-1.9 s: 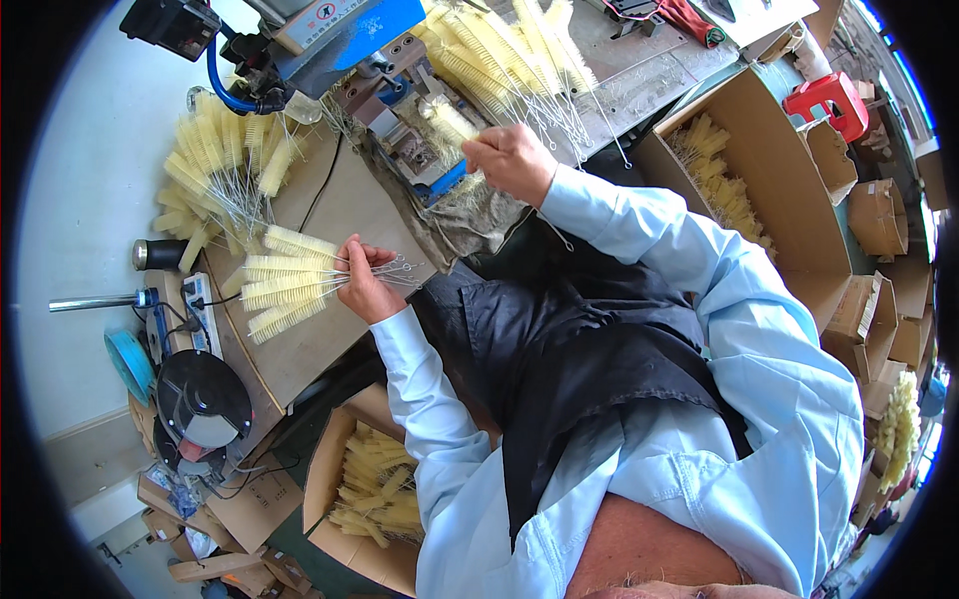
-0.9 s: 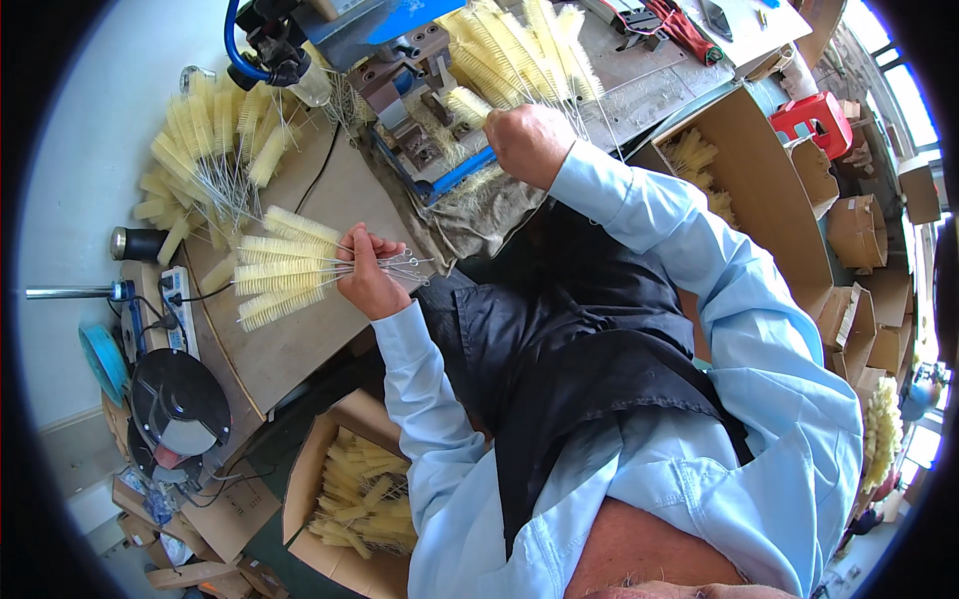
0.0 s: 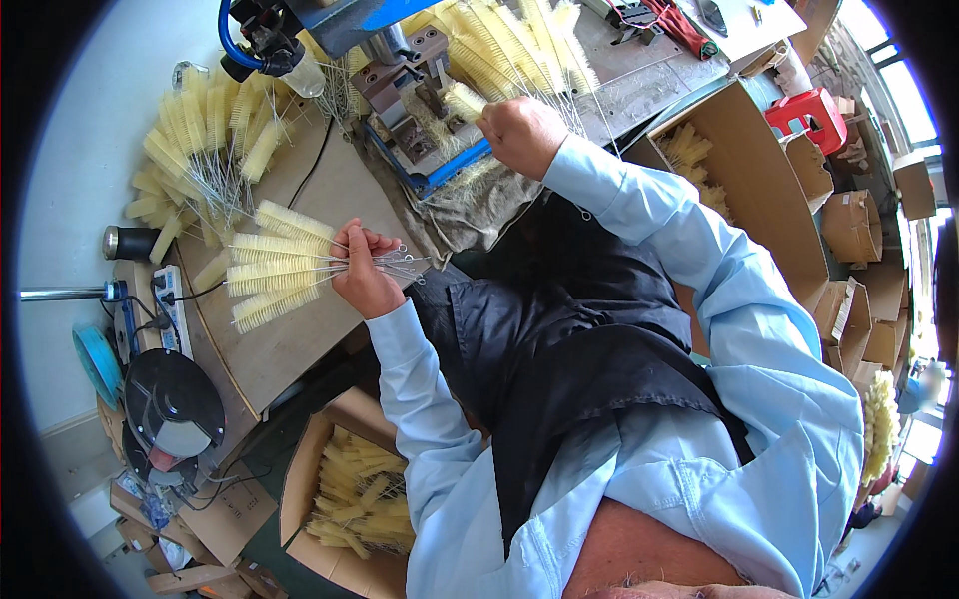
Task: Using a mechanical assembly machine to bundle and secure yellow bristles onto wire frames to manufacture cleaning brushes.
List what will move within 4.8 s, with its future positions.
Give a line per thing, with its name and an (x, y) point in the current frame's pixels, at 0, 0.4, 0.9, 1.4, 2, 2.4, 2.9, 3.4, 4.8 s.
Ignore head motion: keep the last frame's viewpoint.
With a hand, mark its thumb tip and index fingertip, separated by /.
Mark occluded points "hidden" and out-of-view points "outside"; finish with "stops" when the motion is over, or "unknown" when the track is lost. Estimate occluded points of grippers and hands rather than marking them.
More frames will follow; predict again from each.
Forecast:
bunch of yellow wire-handled brushes: (291, 265) (291, 264) (291, 265) (290, 265) (287, 251) (303, 246) (393, 200) (358, 266) (278, 264)
yellow bottle brush: (469, 106) (467, 107) (461, 106) (460, 109) (520, 88) hidden hidden hidden hidden
yellow bottle brush: hidden hidden hidden hidden hidden hidden hidden (463, 121) (389, 165)
left hand: (352, 229)/(356, 222) (352, 229)/(356, 222) (352, 231)/(356, 224) (351, 231)/(355, 224) (342, 232)/(342, 220) (361, 241)/(364, 228) (462, 246)/(455, 233) (436, 258)/(450, 261) (338, 246)/(345, 238)
right hand: (478, 127)/(498, 133) (485, 131)/(496, 134) (471, 121)/(476, 135) (471, 127)/(473, 142) (534, 102)/(544, 113) (557, 35)/(575, 22) (418, 249)/(442, 220) (457, 139)/(451, 166) (398, 163)/(393, 185)

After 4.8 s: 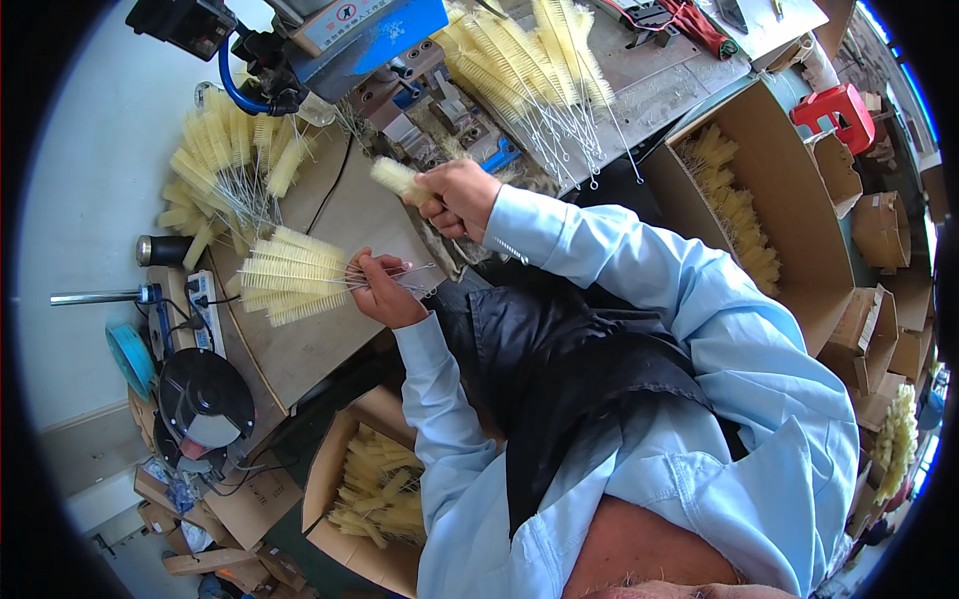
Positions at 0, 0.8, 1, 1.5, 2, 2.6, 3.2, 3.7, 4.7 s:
bunch of yellow wire-handled brushes: (304, 276) (305, 274) (305, 276) (305, 276) (305, 277) (312, 265) (351, 250) (377, 296) (297, 276)
yellow bottle brush: (405, 183) (472, 135) (470, 135) (468, 131) (468, 128) (515, 117) hidden hidden hidden
yellow bottle brush: hidden hidden hidden hidden hidden hidden hidden (434, 178) (407, 170)
left hand: (360, 258)/(367, 249) (359, 259)/(365, 253) (359, 260)/(365, 254) (360, 260)/(365, 254) (359, 260)/(366, 252) (357, 262)/(370, 249) (406, 260)/(423, 247) (442, 291)/(460, 270) (351, 261)/(365, 249)
right hand: (413, 180)/(410, 201) (486, 141)/(488, 154) (484, 140)/(487, 151) (483, 136)/(487, 150) (477, 129)/(487, 145) (534, 122)/(534, 143) (499, 131)/(502, 123) (435, 195)/(442, 211) (404, 145)/(397, 183)

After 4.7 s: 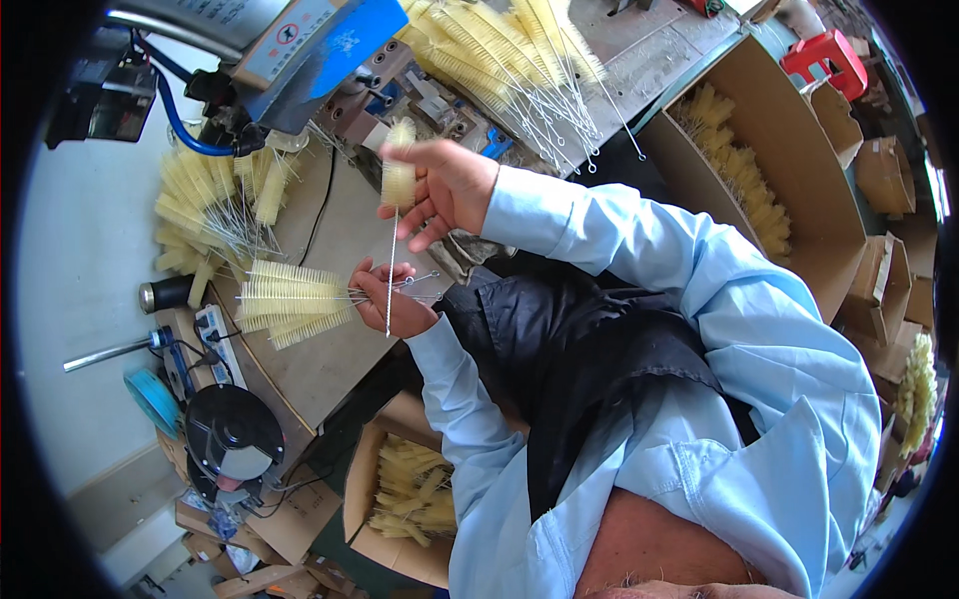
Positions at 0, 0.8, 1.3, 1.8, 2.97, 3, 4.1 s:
bunch of yellow wire-handled brushes: (303, 299) (303, 294) (305, 292) (304, 289) (413, 243) (412, 243) (303, 300)
yellow bottle brush: (399, 177) (461, 138) (457, 126) (456, 125) hidden hidden hidden
yellow bottle brush: hidden hidden hidden hidden (427, 190) (429, 186) (414, 172)
left hand: (356, 276)/(368, 260) (357, 271)/(369, 257) (360, 268)/(369, 258) (361, 266)/(370, 256) (483, 260)/(490, 245) (481, 264)/(489, 247) (351, 279)/(359, 265)
right hand: (392, 151)/(391, 191) (476, 140)/(474, 171) (469, 137)/(475, 148) (468, 133)/(473, 145) (428, 218)/(442, 224) (428, 210)/(439, 220) (421, 123)/(403, 190)

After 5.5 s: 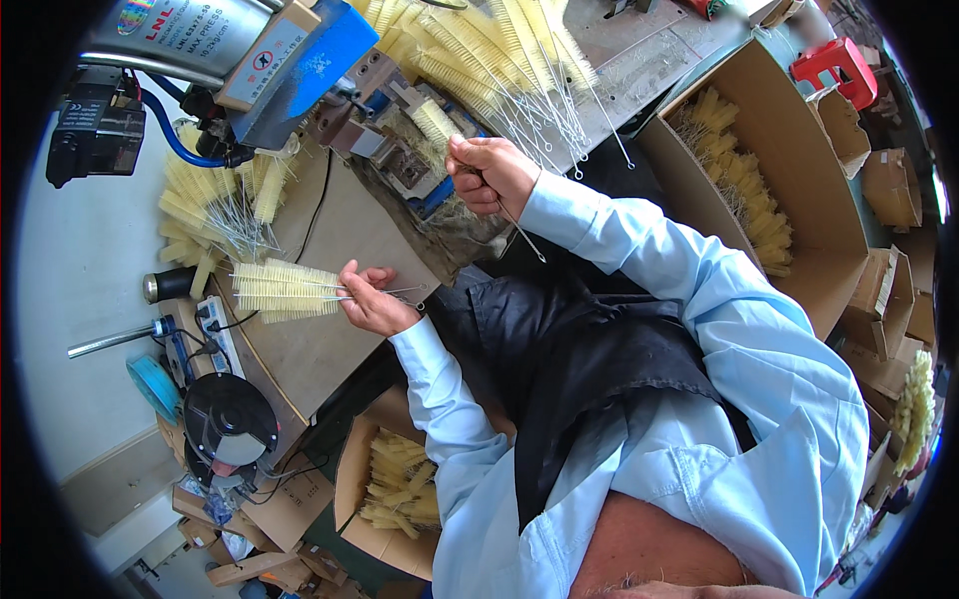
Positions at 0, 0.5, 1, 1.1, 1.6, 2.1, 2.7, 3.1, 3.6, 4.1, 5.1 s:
bunch of yellow wire-handled brushes: (294, 289) (297, 288) (295, 282) (292, 286) (287, 288) (288, 283) (291, 270) (290, 270) (299, 276) (407, 209) (297, 250)
yellow bottle brush: (441, 132) (441, 128) (438, 129) (433, 133) (473, 57) hidden hidden hidden hidden hidden hidden
left hand: (342, 276)/(353, 262) (345, 272)/(354, 259) (346, 267)/(356, 255) (343, 272)/(352, 260) (334, 276)/(349, 257) (341, 257)/(363, 235) (333, 270)/(341, 248) (335, 265)/(346, 245) (356, 254)/(373, 253) (460, 268)/(469, 253) (332, 248)/(350, 228)
right hand: (453, 139)/(458, 168) (452, 130)/(462, 159) (447, 132)/(460, 161) (440, 138)/(454, 167) (492, 72)/(507, 95) (615, 496)/(503, 403) outside/(603, 576) (723, 584)/(709, 550) (577, 584)/(579, 566) (440, 203)/(435, 207) (486, 199)/(493, 212)

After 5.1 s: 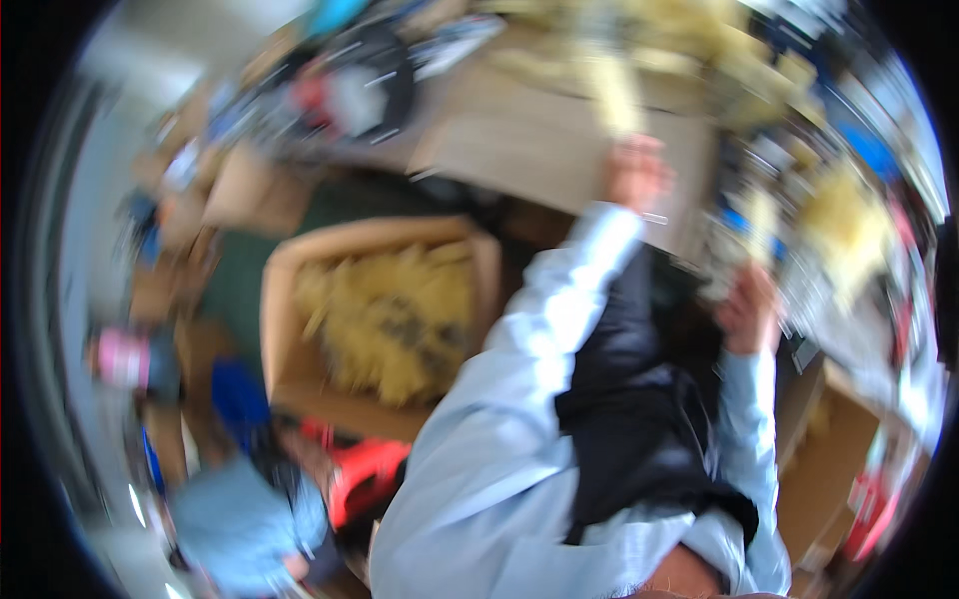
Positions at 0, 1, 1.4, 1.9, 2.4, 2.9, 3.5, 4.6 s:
bunch of yellow wire-handled brushes: (614, 97) (614, 91) (615, 90) (616, 93) (617, 92) (615, 92) (675, 161) (609, 109)
yellow bottle brush: (760, 228) (770, 160) (747, 169) (782, 214) (790, 204) (807, 212) hidden hidden
left hand: (637, 134)/(655, 145) (636, 135)/(645, 142) (635, 134)/(645, 144) (637, 135)/(646, 143) (639, 137)/(646, 144) (635, 131)/(648, 141) (687, 211)/(700, 235) (641, 151)/(652, 165)
right hand: (760, 266)/(748, 275) (796, 194)/(745, 196) (748, 177)/(735, 188) (784, 231)/(762, 245) (794, 219)/(775, 232) (812, 227)/(790, 237) (784, 214)/(778, 210) (782, 174)/(737, 179)

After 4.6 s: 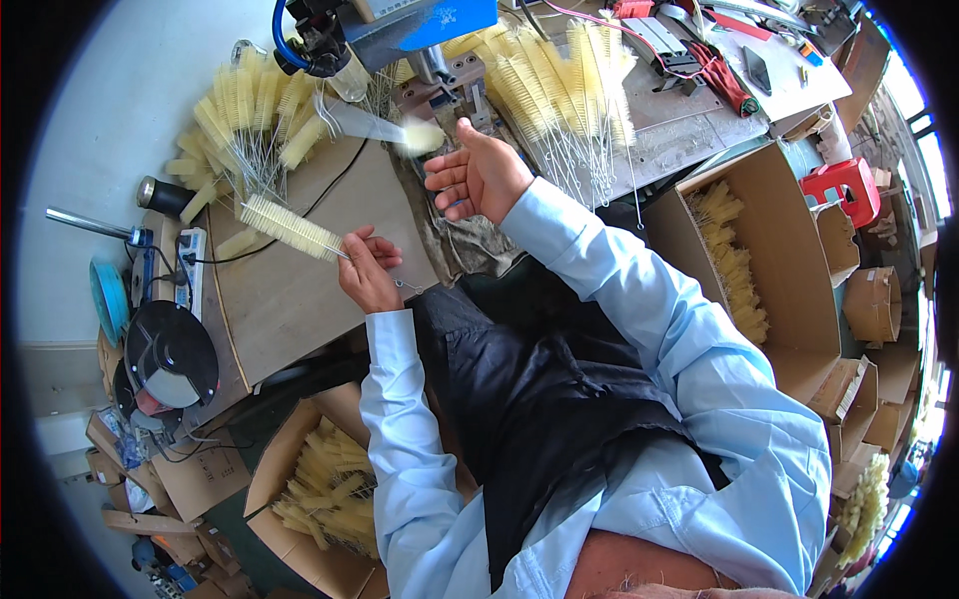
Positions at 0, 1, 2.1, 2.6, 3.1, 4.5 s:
bunch of yellow wire-handled brushes: (300, 232) (301, 230) (301, 222) (424, 211) (347, 234) (290, 219)
yellow bottle brush: (418, 138) (481, 148) (540, 92) hidden hidden hidden
yellow bottle brush: hidden hidden hidden hidden (449, 174) (406, 138)
left hand: (346, 236)/(369, 230) (348, 233)/(368, 226) (348, 235)/(354, 223) (443, 260)/(485, 257) (392, 264)/(425, 251) (340, 234)/(366, 226)
right hand: (461, 121)/(432, 169) (498, 156)/(488, 200) (549, 91)/(546, 132) (457, 199)/(459, 220) (456, 175)/(458, 201) (418, 118)/(393, 138)

